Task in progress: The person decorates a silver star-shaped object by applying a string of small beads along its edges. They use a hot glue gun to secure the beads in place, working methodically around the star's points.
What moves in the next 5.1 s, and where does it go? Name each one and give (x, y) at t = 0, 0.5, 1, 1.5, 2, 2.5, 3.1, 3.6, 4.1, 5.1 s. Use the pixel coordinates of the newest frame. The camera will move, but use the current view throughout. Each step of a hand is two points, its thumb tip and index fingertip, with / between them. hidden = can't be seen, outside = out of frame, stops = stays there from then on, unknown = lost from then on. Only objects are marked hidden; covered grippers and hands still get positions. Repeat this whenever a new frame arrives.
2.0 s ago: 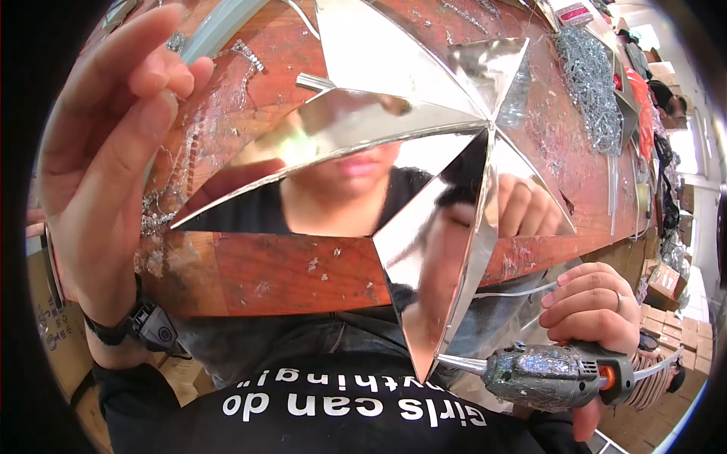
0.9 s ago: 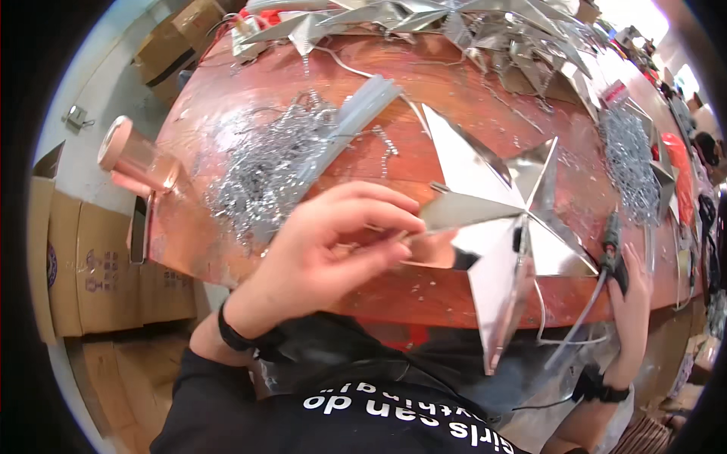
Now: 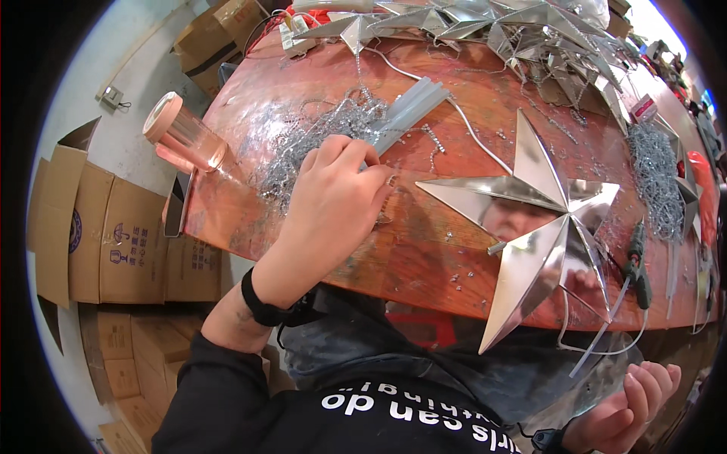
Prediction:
silver bead strand: hidden (365, 95) hidden hidden outside hidden (602, 329) (600, 287) (602, 273) (599, 265)
tangled pile of silver bead strands: (307, 142) (323, 149) stops
left hand: (381, 189)/(381, 178) (337, 88)/(338, 91) unknown
right hand: (631, 416)/(636, 373) (629, 445)/(637, 392) unknown

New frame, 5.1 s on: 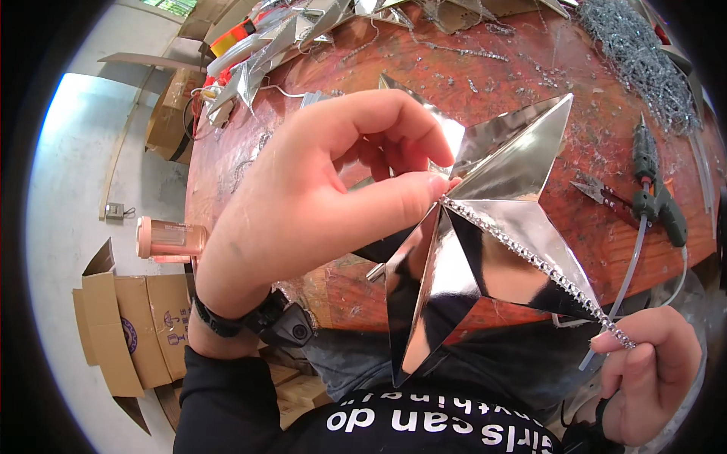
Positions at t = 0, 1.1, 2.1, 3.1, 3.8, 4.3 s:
silver bead strand: (534, 261) (543, 265) (531, 267) (535, 266) (516, 248) (522, 258)
left hand: (425, 189)/(431, 164) (414, 195)/(423, 167) (414, 196)/(417, 160) (421, 195)/(417, 162) (413, 164)/(426, 155) (255, 99)/(291, 81)
right hand: (643, 351)/(610, 345) (636, 329)/(623, 352) (605, 327)/(607, 341) (606, 330)/(609, 345) (545, 367)/(583, 280) (555, 381)/(605, 276)

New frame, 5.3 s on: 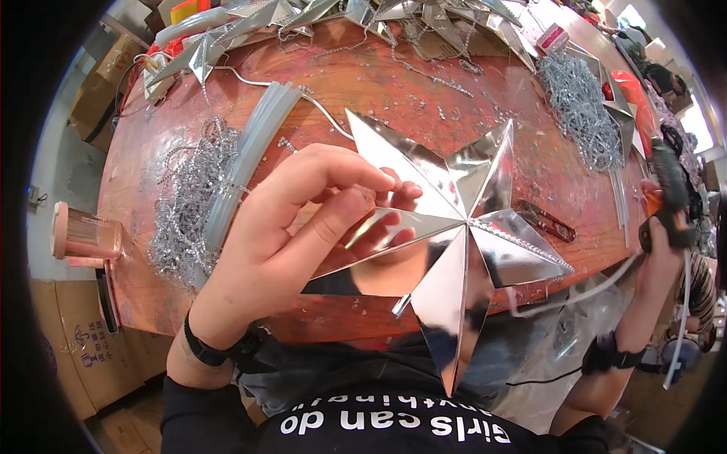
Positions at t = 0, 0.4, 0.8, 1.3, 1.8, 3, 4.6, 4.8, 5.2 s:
dark green hot glue gun: (672, 199) (584, 289) (566, 283) (562, 286) (557, 323) (541, 396) (573, 213) stops
left hand: (359, 193)/(387, 177) (328, 189)/(348, 157) (331, 186)/(343, 151) (344, 199)/(356, 169) (356, 201)/(370, 176) (350, 184)/(361, 149) (197, 305)/(209, 309) (179, 325)/(192, 334) (218, 339)/(210, 343)
right hand: (654, 216)/(656, 189) (614, 417)/(598, 275) (573, 413)/(588, 271) (563, 386)/(588, 273) (560, 348)/(583, 305) (556, 374)/(563, 359) (630, 254)/(632, 223) (646, 320)/(653, 300) (351, 393)/(338, 388)

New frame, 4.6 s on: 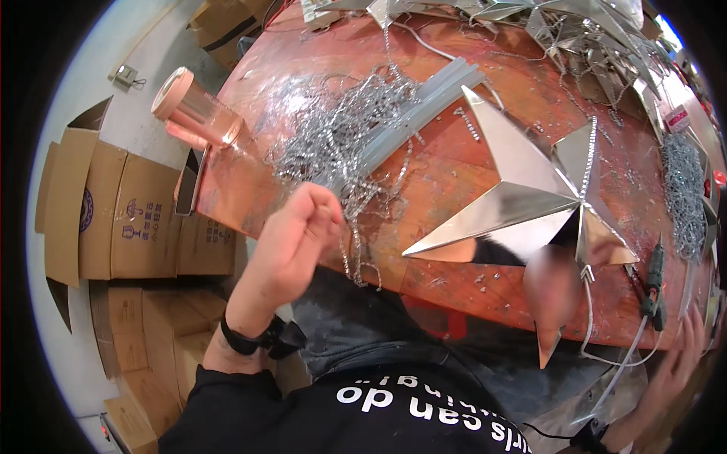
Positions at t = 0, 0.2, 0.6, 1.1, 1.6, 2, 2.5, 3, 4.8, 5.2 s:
silver bead strand: hidden hidden hidden hidden (482, 402) (516, 452) (592, 359) (621, 274) (609, 253) (605, 255)
tangled pile of silver bead strands: (341, 131) (341, 131) (341, 131) (341, 131) (338, 116) stops
left hand: (327, 213)/(334, 223) (282, 227)/(288, 242) (320, 257)/(307, 258) (363, 289)/(388, 252) (349, 209)/(368, 179) (499, 452)/(511, 425) (576, 316)/(560, 321) (562, 228)/(587, 205) (562, 267)/(566, 208) (571, 287)/(564, 213)
right hand: (680, 341)/(691, 313) (676, 392)/(687, 376) (424, 362)/(417, 351) (385, 287)/(394, 276) (474, 435)/(476, 418) outside (609, 407)/(610, 400) (651, 310)/(653, 324) (649, 281)/(652, 298) (643, 291)/(647, 305)

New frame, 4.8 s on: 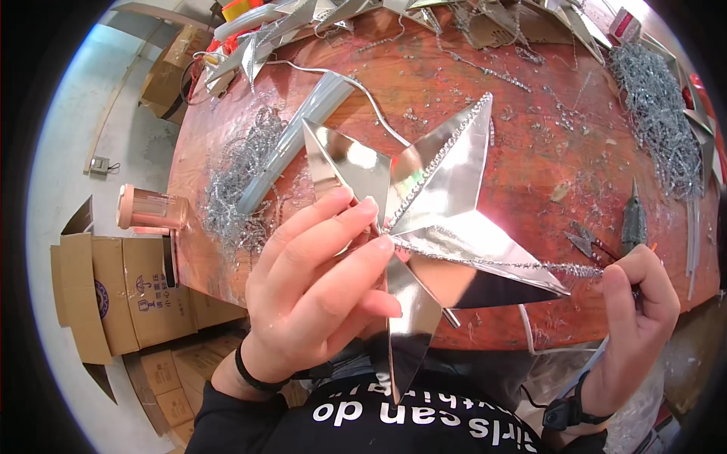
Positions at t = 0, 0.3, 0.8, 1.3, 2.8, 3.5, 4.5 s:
silver bead strand: (500, 262) (497, 264) (490, 271) stops
left hand: (403, 304)/(383, 238) (406, 331)/(387, 243) (409, 317)/(375, 233) (419, 303)/(376, 228) (409, 292)/(379, 229) (414, 295)/(377, 232) (409, 299)/(373, 229)
right hand: (605, 269)/(615, 292) (601, 282)/(610, 300) (582, 299)/(595, 313) (570, 298)/(583, 310) (501, 344)/(514, 288) (535, 344)/(545, 293) (601, 277)/(592, 229)

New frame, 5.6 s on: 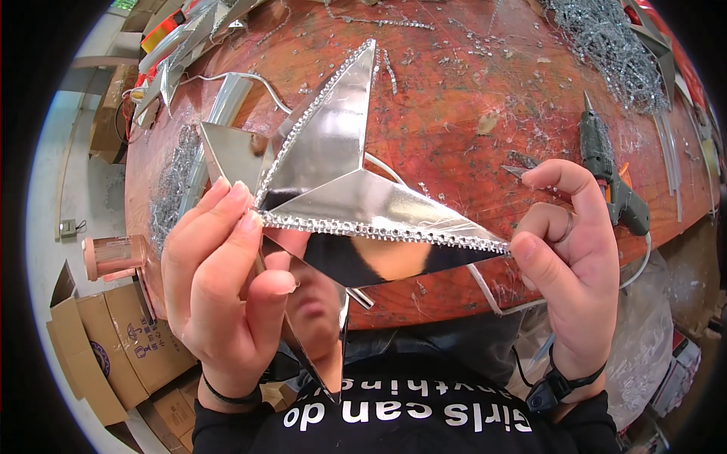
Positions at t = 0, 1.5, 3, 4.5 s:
silver mirrored star: (278, 211) (273, 210) (307, 194) (335, 219)
dark green hot glue gun: (604, 165) (607, 173) (628, 179) (486, 315)
silver bead strand: (386, 233) (411, 226) stops
left hand: (279, 256)/(250, 219) (167, 200)/(154, 191) (296, 262)/(209, 223) (110, 208)/(90, 193)
right hand: (521, 234)/(529, 173) (629, 225)/(628, 167) (628, 340)/(581, 217) (408, 436)/(503, 273)

